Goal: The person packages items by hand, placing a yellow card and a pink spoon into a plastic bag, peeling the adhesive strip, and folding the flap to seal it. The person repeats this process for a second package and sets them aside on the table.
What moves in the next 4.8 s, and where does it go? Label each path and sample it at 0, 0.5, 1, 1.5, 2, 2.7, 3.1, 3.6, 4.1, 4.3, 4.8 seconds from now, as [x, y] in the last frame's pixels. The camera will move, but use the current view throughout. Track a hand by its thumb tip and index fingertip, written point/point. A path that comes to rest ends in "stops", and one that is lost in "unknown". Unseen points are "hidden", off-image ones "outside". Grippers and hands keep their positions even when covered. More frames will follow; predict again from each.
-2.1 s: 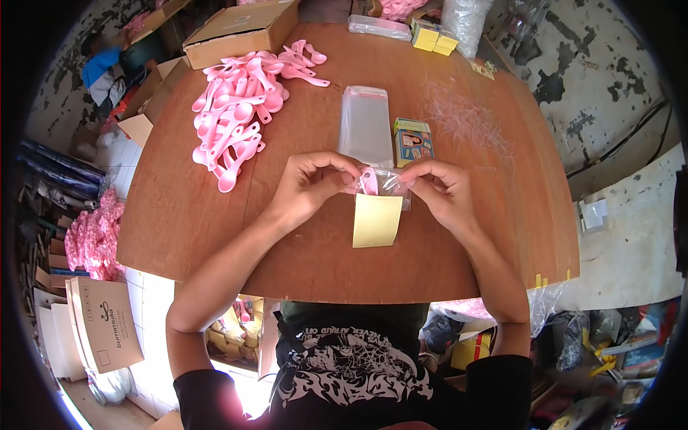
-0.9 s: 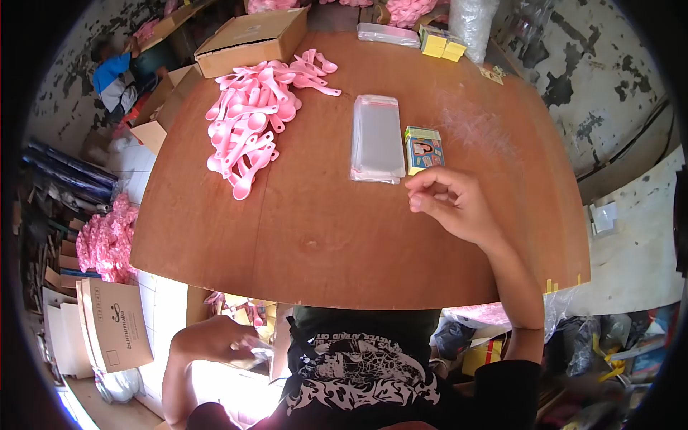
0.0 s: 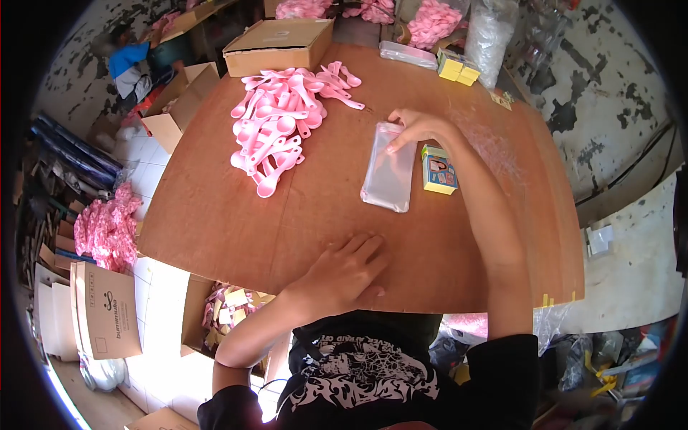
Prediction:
stack of clear plastic bags: [389, 167] [386, 170] [426, 207] [429, 224] [428, 224] [428, 224] [427, 225] [427, 223] [397, 194] [398, 190] [402, 163]
left hand: [380, 289]/[388, 254] [380, 289]/[384, 252] [394, 222]/[365, 139] [390, 224]/[395, 175] [390, 224]/[384, 174] [388, 223]/[383, 178] [392, 224]/[408, 177] [371, 221]/[390, 196] [378, 149]/[395, 105] [385, 148]/[404, 116] [400, 138]/[420, 121]
right hand: [393, 149]/[394, 119] [392, 151]/[388, 133] [453, 181]/[457, 150] [449, 225]/[461, 201] [452, 229]/[462, 194] [465, 226]/[464, 192] [460, 224]/[458, 199] [464, 225]/[458, 204] [413, 224]/[414, 217] [402, 223]/[403, 220] [445, 274]/[454, 236]

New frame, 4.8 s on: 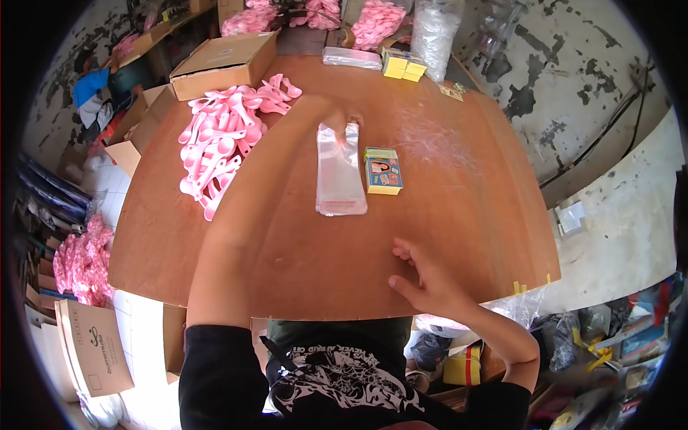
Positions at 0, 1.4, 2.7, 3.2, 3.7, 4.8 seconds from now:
clear plastic bag: hidden [339, 174] [327, 221] [326, 211] [328, 208] [325, 237]
yellow card with printed front: [384, 172] hidden [368, 172] [356, 230] [341, 243] [335, 219]
left hand: [339, 144]/[360, 124] [303, 197]/[319, 176] [328, 212]/[333, 197] [331, 210]/[332, 192] [334, 216]/[336, 178] [339, 220]/[343, 207]
right hand: [392, 277]/[399, 238] [352, 168]/[349, 168] [404, 163]/[398, 163] [379, 189]/[372, 198] [366, 203]/[356, 211] [363, 203]/[362, 191]

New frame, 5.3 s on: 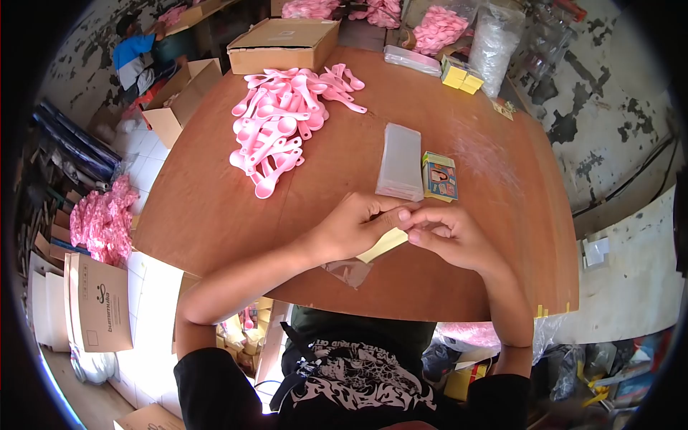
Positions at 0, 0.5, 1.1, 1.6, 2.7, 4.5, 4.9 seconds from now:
clear plastic bag: [370, 247] [347, 227] [348, 221] [357, 230] [369, 242] [387, 243] [379, 226]
yellow card with printed front: [381, 242] [342, 240] [343, 233] [352, 240] [354, 256] [367, 263] [372, 247]
pink plastic spoon: [346, 102] [346, 102] [381, 105] [421, 151] [387, 228] [398, 244] [391, 218]
thin clear adhesive backing strip: hidden hidden hidden hidden hidden [426, 199] [492, 164]
left hand: [408, 216]/[415, 209] [376, 207]/[376, 179] [374, 205]/[374, 176] [385, 215]/[389, 183] [394, 199]/[402, 192] [391, 211]/[403, 191] [370, 181]/[385, 159]
right hand: [412, 227]/[403, 219] [370, 109]/[370, 105] [392, 99]/[393, 92] [452, 127]/[451, 119] [406, 189]/[406, 180] [440, 186]/[441, 181] [499, 154]/[502, 148]

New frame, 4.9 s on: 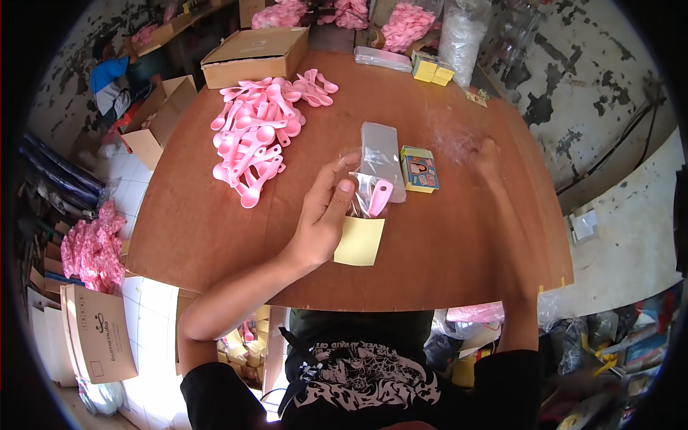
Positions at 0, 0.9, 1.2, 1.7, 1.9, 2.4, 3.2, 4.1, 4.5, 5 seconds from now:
clear plastic bag: [363, 220] [390, 218] [385, 217] [384, 228] [383, 230] [381, 231] [363, 289] hidden hidden hidden
yellow card with printed front: [359, 241] [387, 233] [383, 235] [383, 238] [381, 239] [378, 240] [357, 296] hidden hidden hidden
pink plastic spoon: [374, 211] [393, 215] [390, 211] [388, 213] [388, 215] [386, 216] [370, 276] hidden hidden hidden
left hand: [350, 177]/[362, 156] [388, 233]/[390, 193] [385, 227]/[387, 196] [368, 194]/[373, 190] [367, 197]/[372, 191] [359, 204]/[371, 200] [360, 297]/[371, 264] [329, 344]/[339, 328] [358, 190]/[358, 174] [371, 174]/[369, 168]
right hand: [475, 141]/[477, 134] [406, 170]/[405, 173] [405, 197]/[400, 191] [407, 199]/[401, 192] [409, 202]/[401, 199] [410, 211]/[400, 207] [406, 250]/[406, 232] [390, 173]/[385, 174] [392, 168]/[386, 168] [384, 184]/[384, 170]

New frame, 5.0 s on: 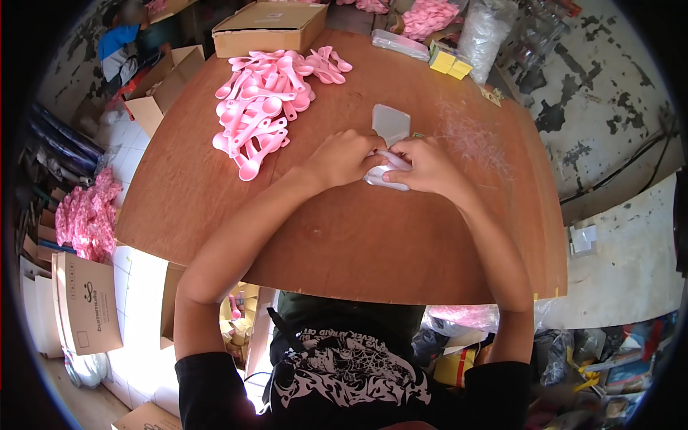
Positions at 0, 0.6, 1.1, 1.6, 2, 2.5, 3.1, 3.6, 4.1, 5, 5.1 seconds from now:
stack of clear plastic bags: [389, 145] [390, 146] [395, 127] [391, 138] [401, 139] stops
clear plastic bag: hidden hidden hidden hidden hidden hidden [389, 143] [370, 139] [375, 138] [383, 184] [385, 185]
yellow card with printed front: [431, 160] [431, 160] [431, 160] [431, 160] [431, 160] [431, 160] [431, 160] [431, 160] [429, 158] [410, 172] [404, 178]
left hand: [380, 158]/[378, 151] [370, 166]/[375, 161] [393, 134]/[396, 153] [377, 86]/[380, 92] [407, 107]/[394, 100] [372, 126]/[368, 114] [370, 157]/[372, 141] [378, 144]/[379, 137] [379, 138]/[379, 120] [391, 191]/[399, 161] [397, 188]/[404, 157]
right hand: [392, 170]/[394, 155] [405, 143]/[415, 148] [423, 132]/[427, 143] [406, 164]/[402, 159] [396, 167]/[391, 165] [404, 167]/[407, 161] [395, 164]/[398, 162] [436, 175]/[436, 162] [438, 173]/[437, 167] [439, 153]/[437, 150] [434, 156]/[432, 154]

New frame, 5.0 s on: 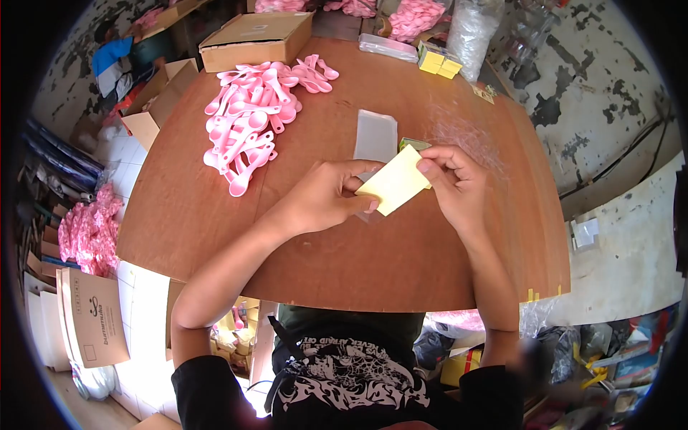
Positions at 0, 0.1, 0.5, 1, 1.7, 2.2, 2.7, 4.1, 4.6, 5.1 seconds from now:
clear plastic bag: [368, 193] [369, 195] [374, 201] [329, 204] [327, 197] [335, 210] [347, 207] [365, 231] [370, 239] [360, 217]
yellow card with printed front: [394, 181] [388, 186] [375, 205] [326, 211] [322, 207] [332, 218] [343, 219] [356, 252] [354, 265] [353, 234]
pink plastic spoon: hidden hidden [314, 74] [314, 74] [309, 75] [412, 115] [362, 149] [360, 228] [355, 238] [351, 211]
thin clear adhesive backing strip: hidden hidden hidden hidden hidden hidden hidden [376, 185] [425, 177] hidden
left hand: [375, 200]/[383, 169] [380, 197]/[388, 165] [398, 179]/[404, 163] [344, 199]/[346, 173] [338, 194]/[341, 170] [350, 204]/[353, 179] [350, 173]/[359, 181] [364, 201]/[375, 182] [362, 211]/[378, 190] [356, 182]/[363, 177]
right hand: [422, 158]/[421, 155] [417, 163]/[415, 160] [403, 191]/[396, 179] [361, 119]/[356, 119] [319, 82]/[316, 71] [421, 109]/[451, 74] [375, 140]/[387, 106] [387, 187]/[389, 180] [444, 161]/[445, 159] [461, 148]/[464, 129]

